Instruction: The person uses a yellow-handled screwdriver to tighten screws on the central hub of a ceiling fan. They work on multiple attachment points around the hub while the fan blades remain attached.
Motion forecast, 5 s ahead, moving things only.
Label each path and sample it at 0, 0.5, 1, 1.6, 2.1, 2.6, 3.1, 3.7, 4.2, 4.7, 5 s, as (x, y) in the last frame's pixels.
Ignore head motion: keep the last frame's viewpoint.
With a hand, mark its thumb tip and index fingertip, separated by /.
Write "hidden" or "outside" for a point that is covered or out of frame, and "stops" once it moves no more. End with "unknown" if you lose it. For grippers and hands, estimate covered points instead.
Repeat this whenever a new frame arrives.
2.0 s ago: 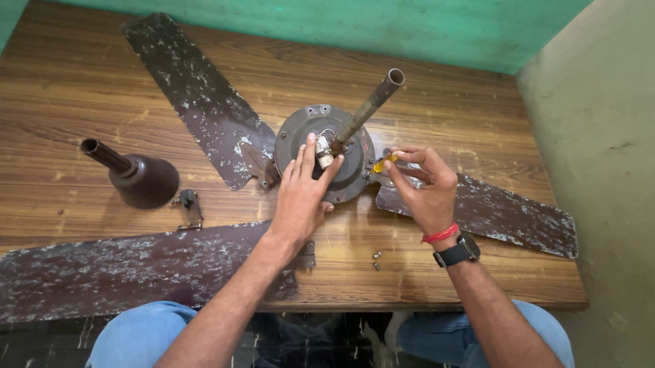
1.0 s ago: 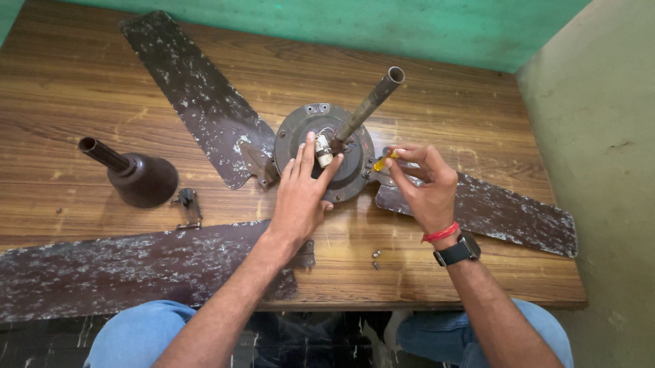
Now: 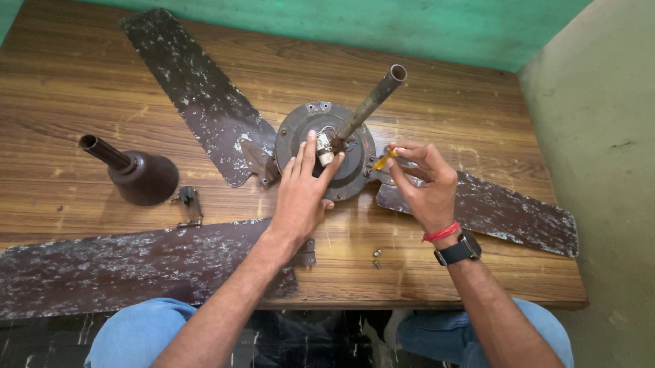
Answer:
left hand: (333, 205)/(344, 152) (332, 205)/(343, 151) (332, 206)/(343, 153) (332, 206)/(342, 152) (334, 205)/(343, 152) (333, 206)/(343, 152) (333, 205)/(343, 152) (333, 205)/(343, 153) (334, 204)/(343, 151) (333, 204)/(342, 152) (325, 194)/(343, 154)

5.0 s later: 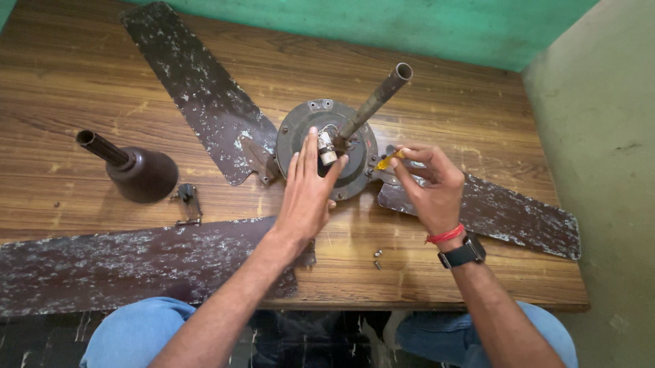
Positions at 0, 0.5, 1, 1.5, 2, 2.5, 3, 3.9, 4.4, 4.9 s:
left hand: (327, 194)/(345, 154) (344, 205)/(360, 174) (346, 203)/(360, 174) (337, 200)/(358, 172) (338, 198)/(359, 173) (331, 197)/(359, 172) stops

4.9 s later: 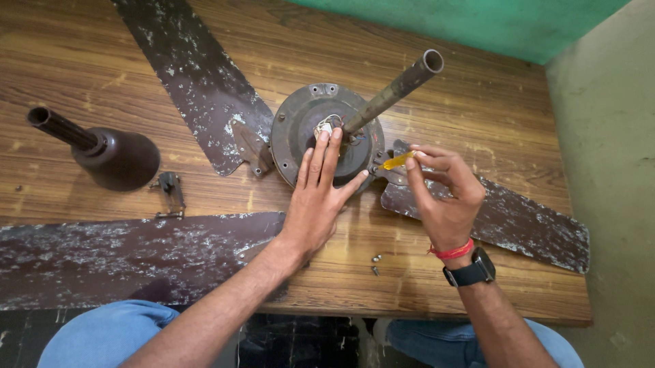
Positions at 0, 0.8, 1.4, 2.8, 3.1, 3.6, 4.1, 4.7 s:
right hand: (412, 162)/(419, 159) (405, 163)/(418, 161) (403, 164)/(416, 161) stops

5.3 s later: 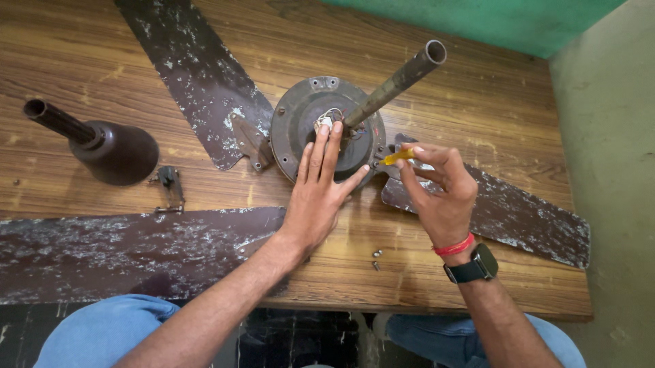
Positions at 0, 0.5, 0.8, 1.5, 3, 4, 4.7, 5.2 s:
ceiling fan hub with rod and two blades: (327, 134) (327, 133) (327, 133) (328, 133) (327, 134) (331, 138) (371, 176) (371, 176)
left hand: (336, 190)/(367, 165) (339, 190)/(367, 165) (342, 190)/(367, 166) (344, 191)/(367, 165) (340, 189)/(367, 166) (345, 191)/(368, 166) (333, 232)/(340, 184) (313, 275)/(322, 221)
right hand: (402, 163)/(416, 154) (401, 160)/(419, 155) (402, 160)/(416, 144) (402, 162)/(412, 150) (412, 150)/(420, 139) (416, 153)/(425, 138) (408, 206)/(406, 210) (369, 236)/(360, 240)

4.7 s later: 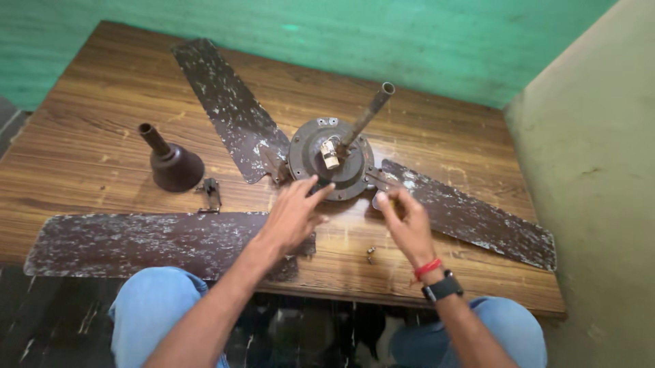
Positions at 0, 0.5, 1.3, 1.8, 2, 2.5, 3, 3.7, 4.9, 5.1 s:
yellow-handled screwdriver: hidden hidden hidden hidden (357, 232) (334, 227) (347, 214) (367, 196) hidden hidden
worn brown fan blade: (169, 244) (169, 244) (169, 244) (169, 244) (169, 244) (180, 232) (184, 228) (90, 305) (109, 301) (114, 298)
left hand: (327, 222)/(331, 185) (312, 259)/(319, 216) (309, 237)/(317, 212) (293, 243)/(288, 230) (280, 256)/(277, 251) (263, 251)/(267, 260) (252, 242)/(263, 245) (252, 262)/(244, 252) (253, 251)/(244, 244) (257, 251)/(251, 243)
right hand: (381, 199)/(381, 204) (355, 226)/(349, 232) (336, 246)/(330, 247) (368, 215)/(363, 211) (339, 226)/(334, 223) (314, 221)/(312, 228) (325, 216)/(323, 224) (343, 190)/(345, 180) (340, 177)/(346, 185) (347, 182)/(353, 186)

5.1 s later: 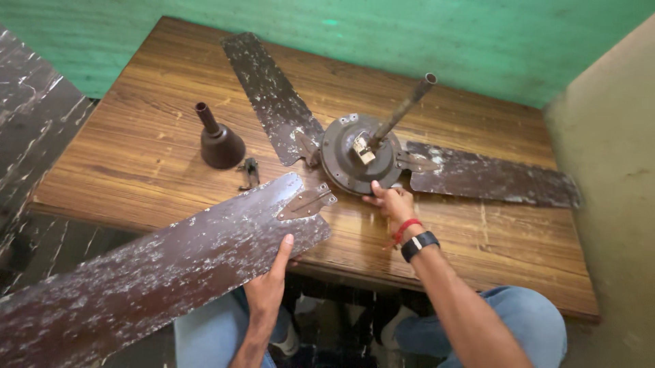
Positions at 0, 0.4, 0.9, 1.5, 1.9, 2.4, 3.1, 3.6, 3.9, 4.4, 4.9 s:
yellow-handled screwdriver: hidden hidden hidden (402, 227) (364, 236) (357, 236) (402, 222) (413, 225) (426, 217) (410, 214) (405, 217)
ceiling fan hub with rod and two blades: (361, 154) (363, 167) stops
worn brown fan blade: (159, 274) (177, 272) (190, 284) (220, 287) (223, 284) (220, 283) (225, 279) (226, 284) (224, 285) stops
small metal screw: (394, 243) (394, 243) (394, 243) (394, 243) (394, 243) (394, 243) (394, 243) (394, 243) (408, 224) (389, 207) (383, 210)
left hand: (288, 242)/(282, 235) (300, 242)/(298, 239) (306, 239)/(306, 241) (312, 246)/(316, 248) (315, 249)/(322, 257) (341, 230)/(334, 202) (341, 235)/(337, 198) stops
right hand: (374, 184)/(380, 188) (375, 200)/(383, 205) (366, 211)/(365, 216) (383, 227)/(378, 222) (345, 230)/(339, 228) (342, 232)/(334, 228) (384, 226)/(383, 219) (399, 235)/(396, 226) (406, 218)/(407, 211) (391, 206)/(385, 198) (384, 213)/(383, 208)

